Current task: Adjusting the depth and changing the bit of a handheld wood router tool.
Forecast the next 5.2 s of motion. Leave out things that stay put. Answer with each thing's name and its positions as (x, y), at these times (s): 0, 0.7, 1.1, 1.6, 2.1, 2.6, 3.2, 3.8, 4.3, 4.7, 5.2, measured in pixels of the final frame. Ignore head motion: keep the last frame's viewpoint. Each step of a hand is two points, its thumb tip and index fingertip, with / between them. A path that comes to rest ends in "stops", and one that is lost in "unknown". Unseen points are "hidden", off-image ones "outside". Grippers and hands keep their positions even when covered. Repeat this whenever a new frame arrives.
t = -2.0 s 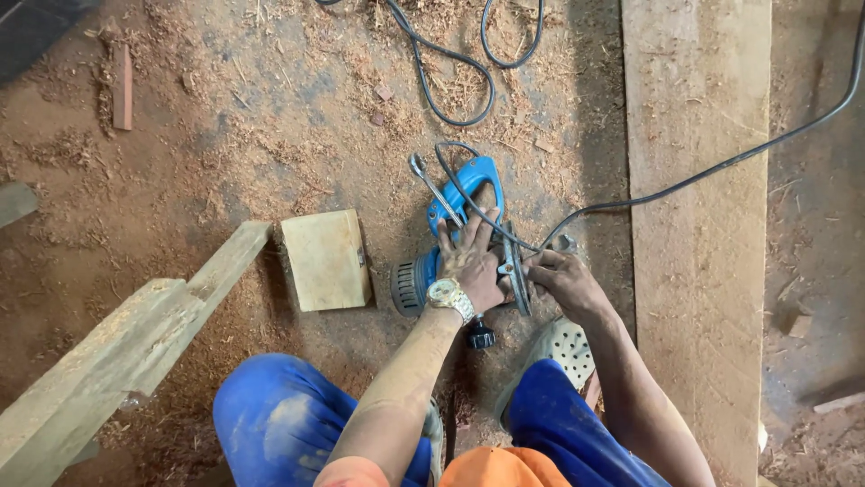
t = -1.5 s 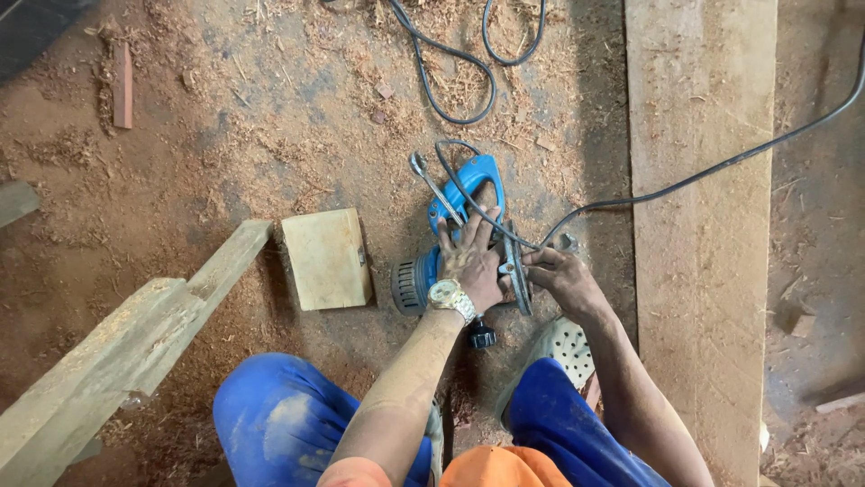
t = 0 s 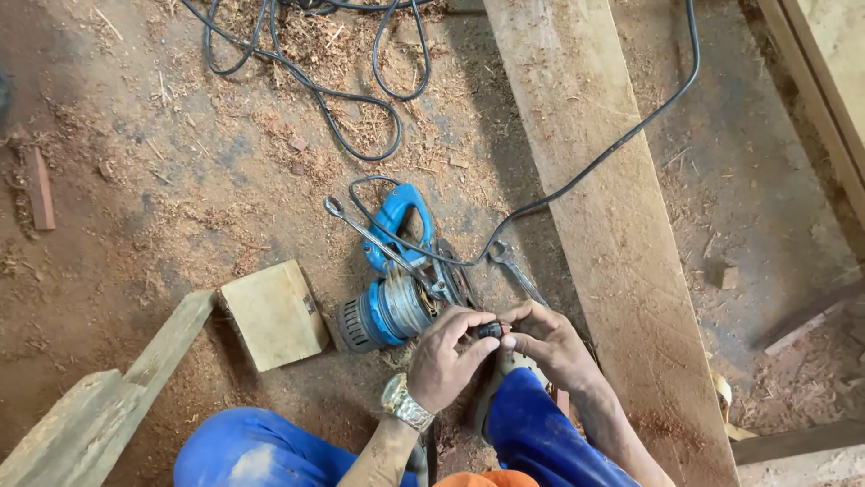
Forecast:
black collet nut: (488, 330) (471, 353) (447, 346) (443, 345) (445, 350) (442, 348) (471, 360) (465, 360) (464, 361) (458, 361) hidden
red router bit with steel shank: (506, 329) (490, 350) (503, 336) (491, 335) (494, 334) (490, 335) hidden hidden hidden hidden hidden
left hand: (495, 341)/(488, 319) (460, 341)/(478, 354) (438, 352)/(449, 338) (446, 357)/(447, 334) (461, 354)/(446, 333) (456, 355)/(443, 331) (477, 372)/(463, 349) (373, 341)/(339, 321) (326, 316)/(244, 297) (322, 325)/(244, 299) (320, 330)/(241, 301)
right hand: (507, 340)/(503, 324) (493, 364)/(497, 345) (510, 346)/(510, 332) (505, 341)/(500, 329) (504, 341)/(492, 324) (502, 334)/(487, 327) (484, 357)/(474, 353) (476, 362)/(471, 357) (475, 363)/(470, 357) (469, 366)/(464, 357) (350, 320)/(353, 327)

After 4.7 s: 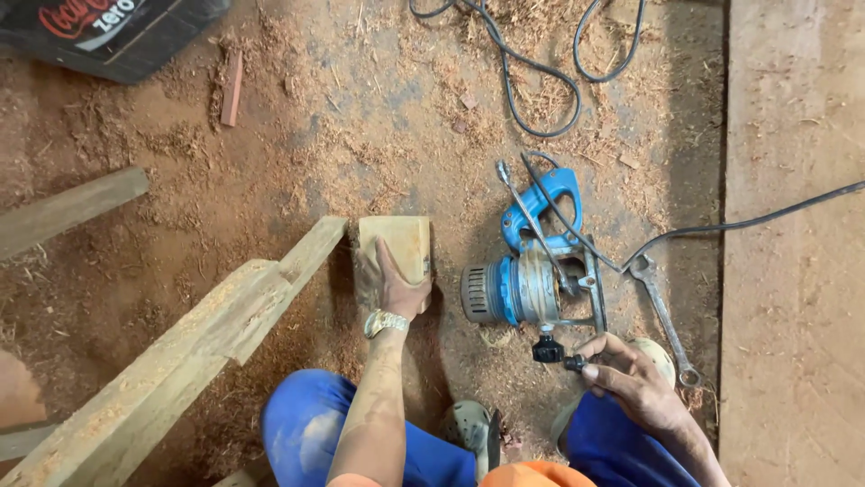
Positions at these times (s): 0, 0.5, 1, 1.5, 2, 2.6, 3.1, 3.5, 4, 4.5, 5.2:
left hand: (432, 283)/(373, 237) (430, 287)/(370, 238) (430, 286)/(366, 241) (425, 289)/(365, 240) (385, 298)/(351, 248) (347, 291)/(331, 265) (341, 296)/(321, 300) (357, 299)/(341, 288) (385, 287)/(391, 294) (421, 274)/(413, 268) (422, 266)/(418, 270)
right hand: (587, 372)/(581, 361) (484, 286)/(481, 294) (421, 268)/(430, 272) (416, 268)/(434, 268) (436, 249)/(438, 252) (457, 257)/(452, 256) (445, 245)/(463, 248) (440, 247)/(458, 249) (440, 248)/(460, 245) (441, 251)/(459, 250) (439, 258)/(452, 247)

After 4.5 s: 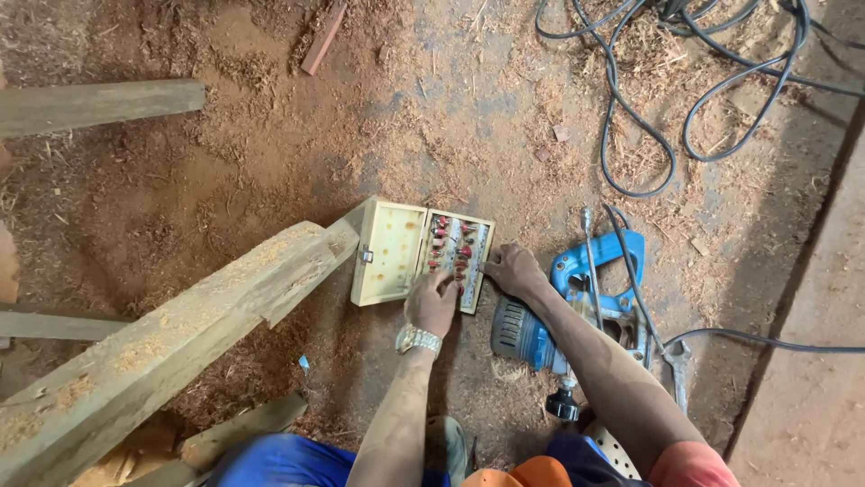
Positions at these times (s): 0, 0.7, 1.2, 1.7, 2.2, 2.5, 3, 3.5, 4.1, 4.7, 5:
black collet nut: hidden hidden hidden hidden hidden hidden (497, 267) (475, 277) (448, 311) (446, 327) (449, 331)
slim red router bit with steel shank: hidden hidden (441, 305) (441, 326) (436, 331) (438, 331) (437, 334) (435, 328) hidden hidden hidden
left hand: (454, 282)/(447, 273) (457, 274)/(451, 276) (443, 296)/(441, 297) (443, 330)/(442, 322) (448, 330)/(443, 323) (452, 331)/(446, 321) (455, 331)/(447, 322) (449, 325)/(446, 318) (460, 316)/(442, 301) (459, 329)/(440, 327) (459, 333)/(441, 329)
right hand: (479, 264)/(496, 269) (475, 270)/(489, 263) (475, 270)/(487, 264) (478, 273)/(483, 265) (478, 273)/(483, 262) (481, 273)/(495, 276) (497, 258)/(487, 261) (478, 269)/(472, 271) (453, 297)/(451, 306) (439, 274)/(441, 263) (437, 285)/(449, 279)

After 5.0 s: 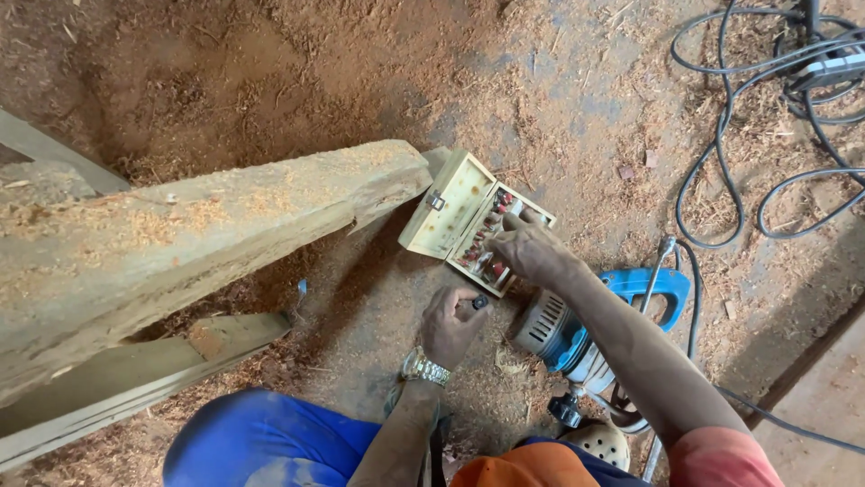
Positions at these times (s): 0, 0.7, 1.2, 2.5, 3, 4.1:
black collet nut: (478, 302) (479, 299) (479, 298) (657, 395) (667, 416) (652, 413)
slim red router bit with steel shank: hidden hidden hidden (625, 373) (648, 396) hidden
left hand: (489, 307)/(471, 297) (489, 305)/(474, 297) (490, 304)/(474, 291) (640, 397)/(644, 379) (659, 418)/(661, 403) (643, 408)/(638, 400)
right hand: (485, 253)/(495, 252) (487, 247)/(498, 253) (492, 251)/(500, 252) (664, 421)/(680, 396) (670, 436)/(672, 420) (669, 433)/(654, 419)

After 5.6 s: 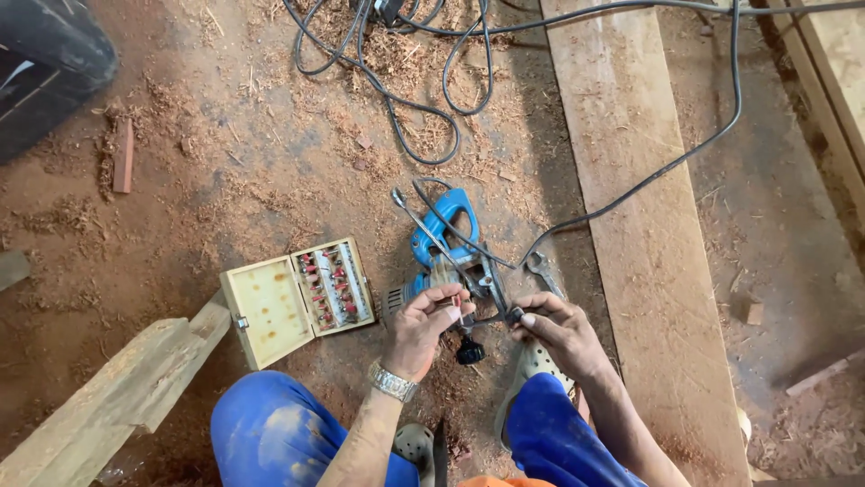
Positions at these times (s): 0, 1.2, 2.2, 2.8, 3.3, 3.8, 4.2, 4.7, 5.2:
black collet nut: (515, 315) (475, 326) (487, 319) (488, 319) (505, 320) (509, 325) (509, 326) (508, 276) hidden
slim red router bit with steel shank: (457, 306) (486, 323) (512, 316) (515, 316) (518, 318) (522, 320) (521, 324) (519, 272) hidden
left hand: (452, 311)/(457, 290) (472, 326)/(470, 307) (482, 327)/(482, 304) (485, 325)/(489, 309) (497, 327)/(499, 312) (487, 321)/(497, 315) (484, 323)/(492, 316) (477, 304)/(469, 285) (481, 296)/(476, 283)
right hand: (528, 316)/(519, 303) (490, 338)/(482, 314) (528, 318)/(529, 309) (525, 322)/(527, 313) (521, 327)/(520, 322) (530, 324)/(522, 321) (530, 328)/(525, 321) (518, 277)/(518, 275) (499, 282)/(498, 281)

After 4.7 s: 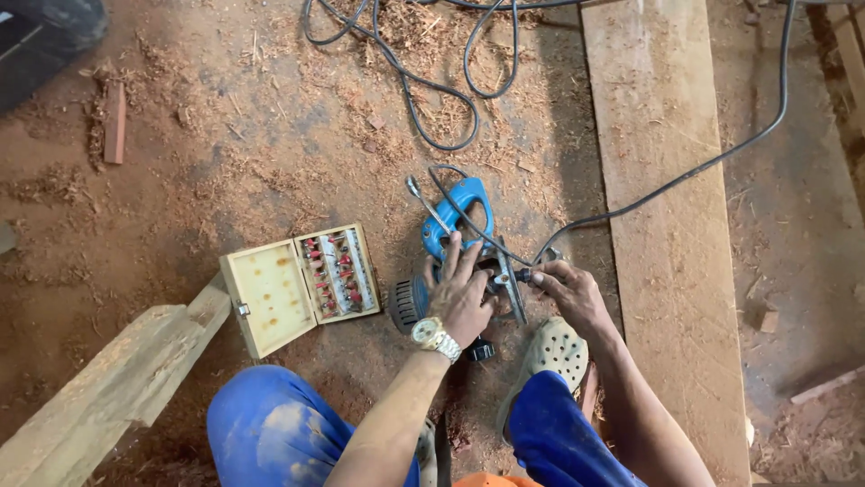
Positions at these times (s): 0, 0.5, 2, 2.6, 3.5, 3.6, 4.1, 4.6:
right hand: (536, 277)/(534, 275) (515, 282)/(513, 280) stops

